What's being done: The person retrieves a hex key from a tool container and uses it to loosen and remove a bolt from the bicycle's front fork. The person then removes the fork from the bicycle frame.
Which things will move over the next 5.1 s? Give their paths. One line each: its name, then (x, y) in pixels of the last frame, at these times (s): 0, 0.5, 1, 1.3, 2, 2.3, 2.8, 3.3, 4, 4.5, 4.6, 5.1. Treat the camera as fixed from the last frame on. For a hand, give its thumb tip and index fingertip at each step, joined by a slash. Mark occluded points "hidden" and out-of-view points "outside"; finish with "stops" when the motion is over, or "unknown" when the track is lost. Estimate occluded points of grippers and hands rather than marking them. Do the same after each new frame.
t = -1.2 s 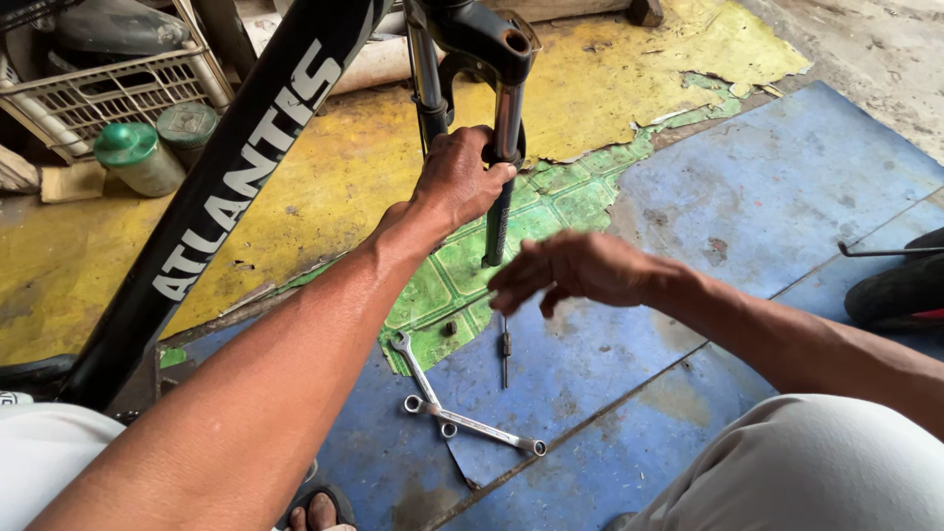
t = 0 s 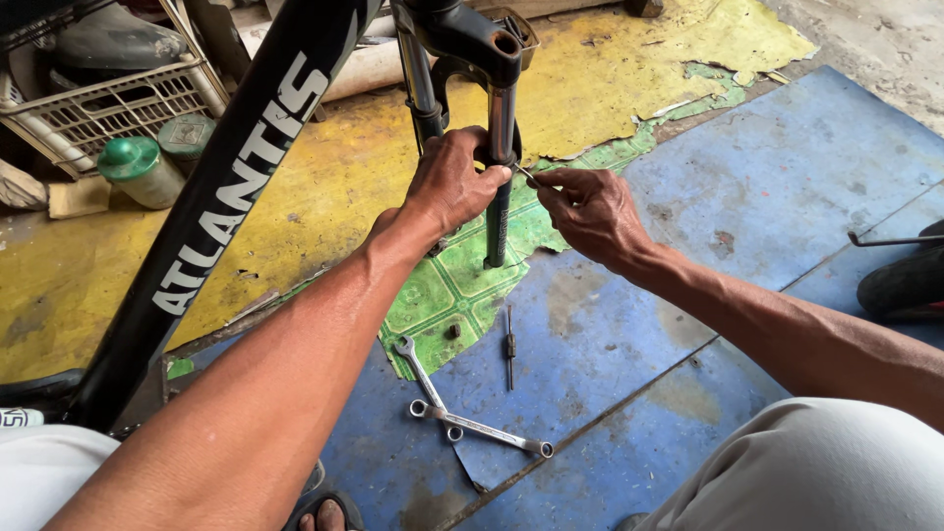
long bent metal rod (hex key): (531, 180) (528, 171) (635, 313) (572, 347) (565, 327) (591, 320) (532, 172) (596, 307) (616, 268) (734, 280) (725, 260) (731, 274)
left hand: (518, 163)/(510, 145) (516, 160)/(508, 139) (515, 159)/(509, 145) (516, 162)/(511, 148) (512, 166)/(509, 153) (513, 164)/(509, 151) (515, 168)/(512, 153) (517, 168)/(513, 154) (519, 167)/(515, 153) (511, 163)/(510, 141) (512, 164)/(513, 141) (503, 150)/(508, 153)
right hand: (541, 192)/(533, 181) (546, 187)/(536, 173) (539, 189)/(534, 182) (526, 192)/(523, 180) (525, 191)/(521, 177) (530, 190)/(525, 178) (542, 182)/(532, 179) (531, 184)/(521, 177) (545, 174)/(530, 173) stops

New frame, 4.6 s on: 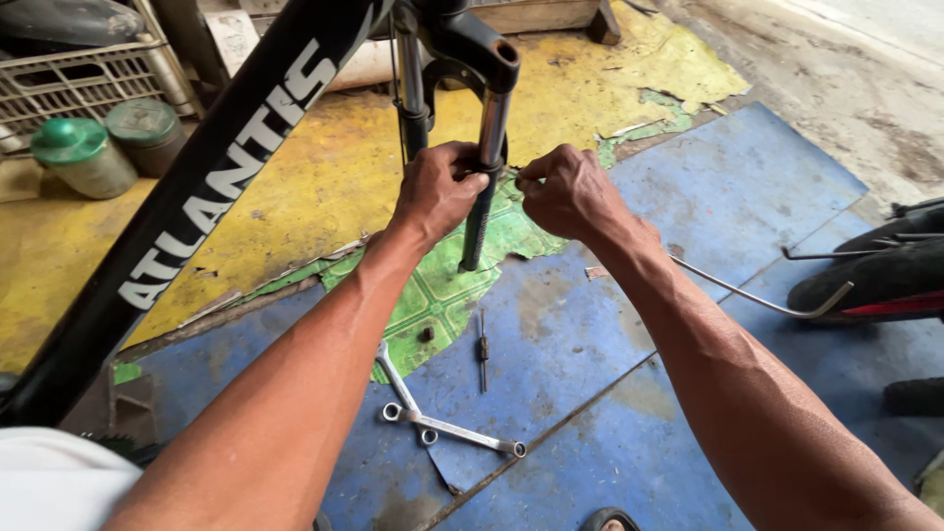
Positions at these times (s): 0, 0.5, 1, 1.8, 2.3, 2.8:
long bent metal rod (hex key): (684, 265) (691, 278) (675, 260) (665, 250) (686, 305) (772, 358)
left hand: (494, 168)/(495, 146) (486, 154)/(489, 158) (472, 168)/(485, 150) (489, 176)/(494, 152) (498, 168)/(500, 137) (497, 168)/(499, 137)
right hand: (529, 184)/(521, 183) (526, 180)/(520, 177) (514, 195)/(504, 193) (517, 190)/(507, 185) (518, 195)/(505, 199) (509, 194)/(497, 198)

